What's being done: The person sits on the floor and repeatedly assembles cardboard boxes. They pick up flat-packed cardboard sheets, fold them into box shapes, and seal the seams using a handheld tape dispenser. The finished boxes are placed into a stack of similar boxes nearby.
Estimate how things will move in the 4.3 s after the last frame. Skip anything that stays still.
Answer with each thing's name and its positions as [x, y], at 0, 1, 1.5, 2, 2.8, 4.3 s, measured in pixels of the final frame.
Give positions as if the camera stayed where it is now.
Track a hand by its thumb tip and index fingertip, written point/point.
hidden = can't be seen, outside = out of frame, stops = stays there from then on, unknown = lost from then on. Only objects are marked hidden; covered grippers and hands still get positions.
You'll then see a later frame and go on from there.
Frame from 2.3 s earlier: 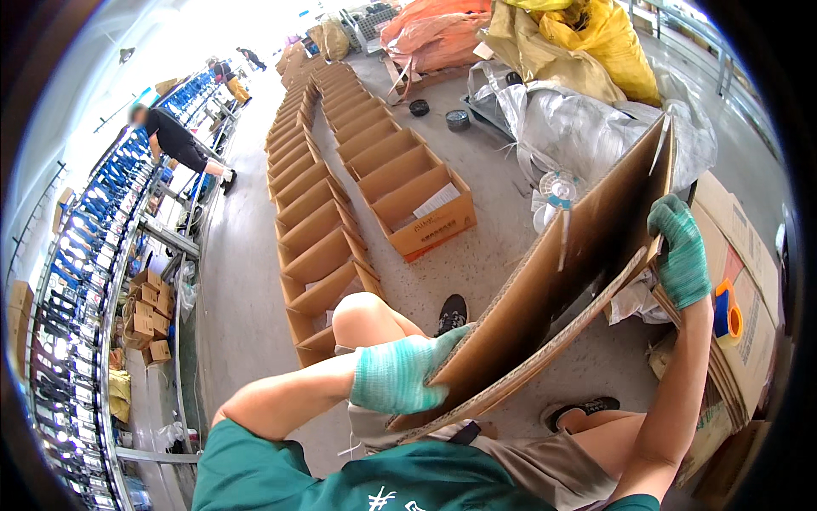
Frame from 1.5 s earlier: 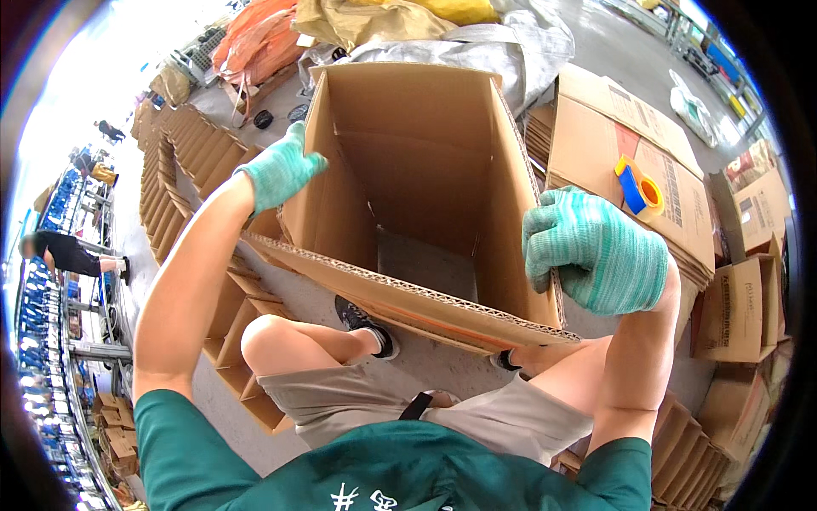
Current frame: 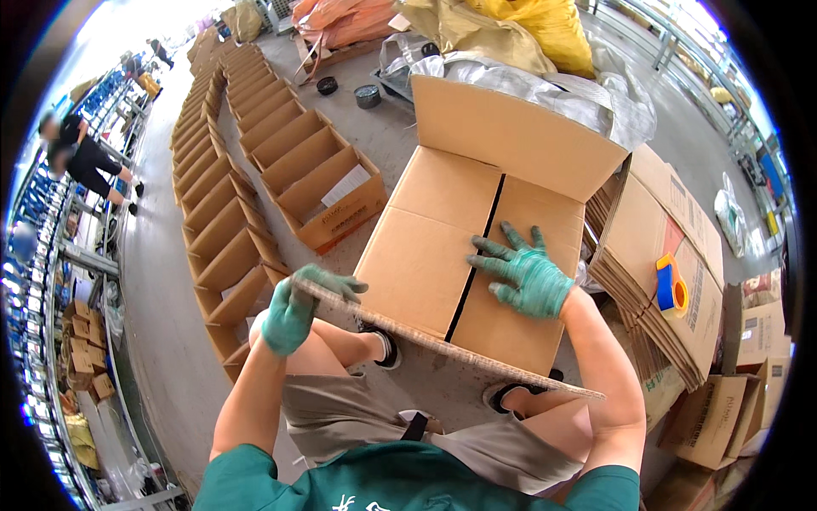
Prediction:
cardboard box with orange stripe: [466, 243] [478, 271] [483, 271] [490, 277] [490, 280] [448, 277]
blue and orange tape dispenser: [670, 286] [670, 286] [670, 286] [670, 286] [673, 279] [555, 268]
left hand: [306, 296]/[344, 283] [406, 220]/[401, 179] [408, 194]/[411, 179] [403, 204]/[408, 182] [408, 216]/[418, 197] [505, 227]/[523, 248]
right hand: [497, 287]/[476, 257] [571, 284]/[573, 260] [567, 286]/[574, 259] [563, 290]/[573, 262] [665, 285]/[680, 264] [566, 268]/[561, 262]

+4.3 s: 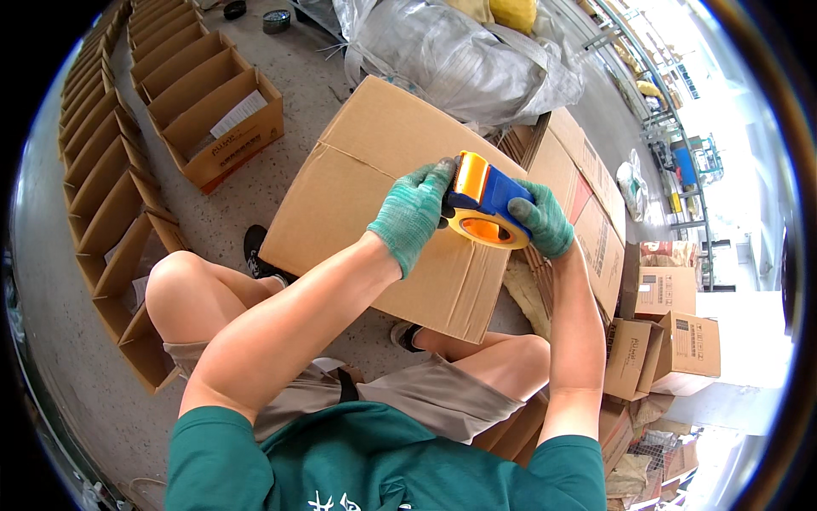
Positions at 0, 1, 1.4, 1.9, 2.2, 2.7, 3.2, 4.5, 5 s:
cardboard box with orange stripe: [383, 204] [383, 204] [402, 213] [439, 216] [447, 218] [416, 204] [422, 209] [532, 308] [648, 352]
blue and orange tape dispenser: [486, 204] [447, 182] [489, 201] [559, 278] [535, 268] [528, 270] [570, 217] [603, 240] [603, 240]
left hand: [447, 156]/[461, 181] [312, 150]/[296, 123] [347, 202]/[380, 119] [333, 202]/[380, 153] [406, 229]/[446, 198] [499, 273]/[491, 257] [502, 275]/[487, 253] [264, 148]/[269, 121] [603, 340]/[685, 128]
right hand: [508, 205]/[493, 199] [458, 183]/[460, 185] [499, 199]/[505, 211] [560, 282]/[567, 274] [520, 276]/[518, 252] [501, 289]/[504, 265] [535, 221]/[542, 204] [539, 326]/[555, 274] [597, 510]/[637, 488]

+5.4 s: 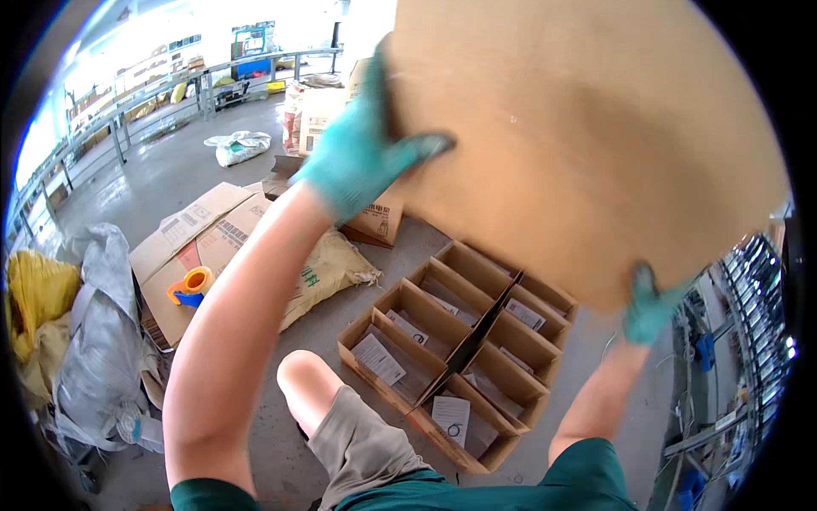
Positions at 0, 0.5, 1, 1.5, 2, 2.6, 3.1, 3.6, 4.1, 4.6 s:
cardboard box with orange stripe: [574, 141] [489, 124] [487, 152] stops
cardboard box with orange stripe: [204, 249] [204, 249] [204, 249] [204, 249] [215, 259] [219, 256] [211, 327] [145, 364] hidden [123, 496]
blue and orange tape dispenser: [190, 287] [190, 287] [190, 287] [180, 293] [194, 274] [208, 224] [249, 239] [271, 187] [222, 271] [221, 281]
left hand: [438, 145]/[384, 60] [220, 347]/[202, 308] [189, 418]/[179, 401] [192, 353]/[185, 347] [183, 318]/[187, 324] [153, 302]/[158, 307] [137, 412]/[142, 407] [116, 455]/[102, 430] unknown
right hand: [632, 256]/[674, 236] [430, 233]/[441, 213] [398, 297]/[401, 281] [208, 295]/[201, 274] [215, 282]/[212, 266] [226, 231]/[232, 219] [271, 240]/[277, 231] [287, 194]/[292, 183] [233, 272]/[235, 259] [136, 352]/[114, 336]

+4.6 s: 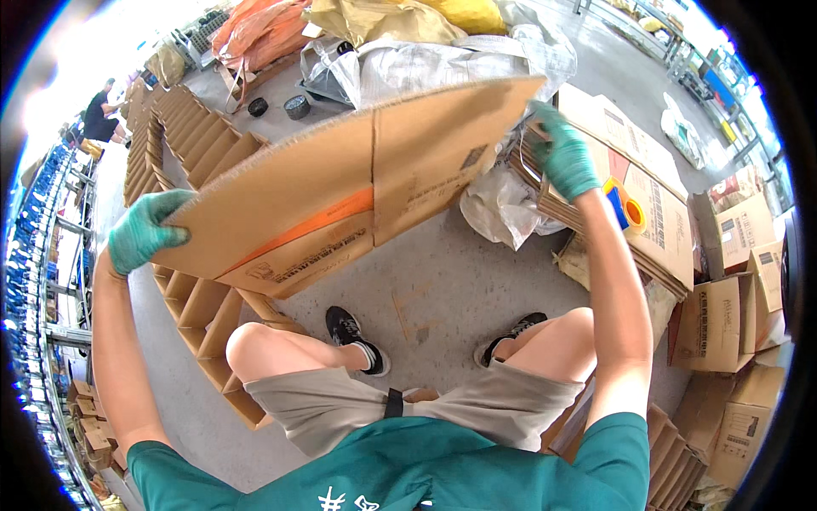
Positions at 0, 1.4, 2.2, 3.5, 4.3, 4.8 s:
cardboard box with orange stripe: [351, 192] [376, 217] [384, 227] [452, 257] [448, 245] [424, 245]
blue and orange tape dispenser: [622, 206] [622, 206] [622, 206] [622, 206] [621, 198] [556, 178]
left hand: [189, 244]/[202, 204] [288, 187]/[282, 170] [255, 264]/[280, 238] [334, 192]/[338, 175] [351, 199]/[355, 179] [357, 202]/[360, 178]
right hand: [530, 140]/[532, 103] [494, 227]/[484, 224] [415, 238]/[383, 218] [503, 249]/[502, 227] [620, 208]/[633, 188] [584, 166]/[574, 146]

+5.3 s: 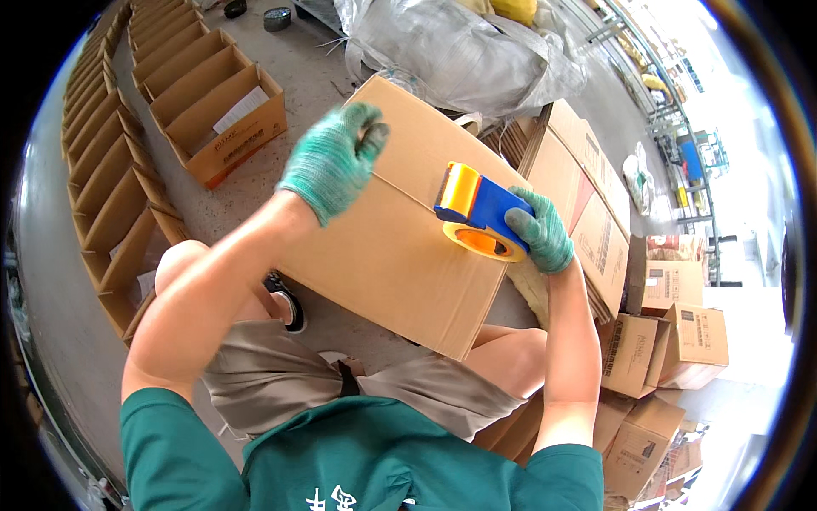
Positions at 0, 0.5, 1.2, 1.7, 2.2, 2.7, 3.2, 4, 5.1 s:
cardboard box with orange stripe: [396, 224] [396, 224] [396, 224] [396, 224] [398, 219] [422, 220] [415, 212] [413, 221] [692, 447]
blue and orange tape dispenser: [483, 213] [479, 210] [458, 199] [446, 197] [557, 269] [526, 289] [487, 285] [563, 205] [563, 205]
left hand: [384, 129]/[374, 129] [434, 159]/[448, 180] [290, 96]/[294, 109] [303, 158]/[298, 135] [341, 207]/[384, 137] [346, 203]/[387, 165] [497, 284]/[486, 266] [357, 163]/[353, 115] [657, 433]/[714, 304]
right hand: [502, 213]/[497, 213] [499, 213]/[496, 214] [474, 207]/[476, 204] [462, 198]/[467, 201] [569, 272]/[573, 272] [528, 291]/[532, 269] [491, 298]/[490, 284] [497, 266]/[504, 255] outside

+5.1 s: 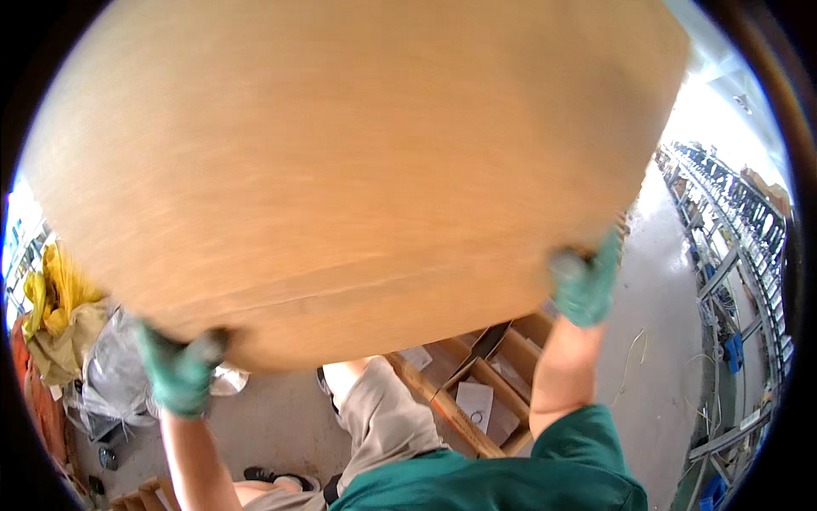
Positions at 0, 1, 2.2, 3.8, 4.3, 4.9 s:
cardboard box with orange stripe: [357, 172] [442, 79] [433, 182] [573, 56] [443, 82] [443, 82]
left hand: [213, 341]/[159, 282] [223, 369]/[213, 339] [235, 366]/[226, 347] [232, 408]/[225, 397] unknown
right hand: [550, 262]/[582, 192] [405, 282]/[406, 274] [336, 221]/[338, 207] [599, 62]/[592, 60] [365, 229]/[365, 225] [285, 281]/[289, 283]

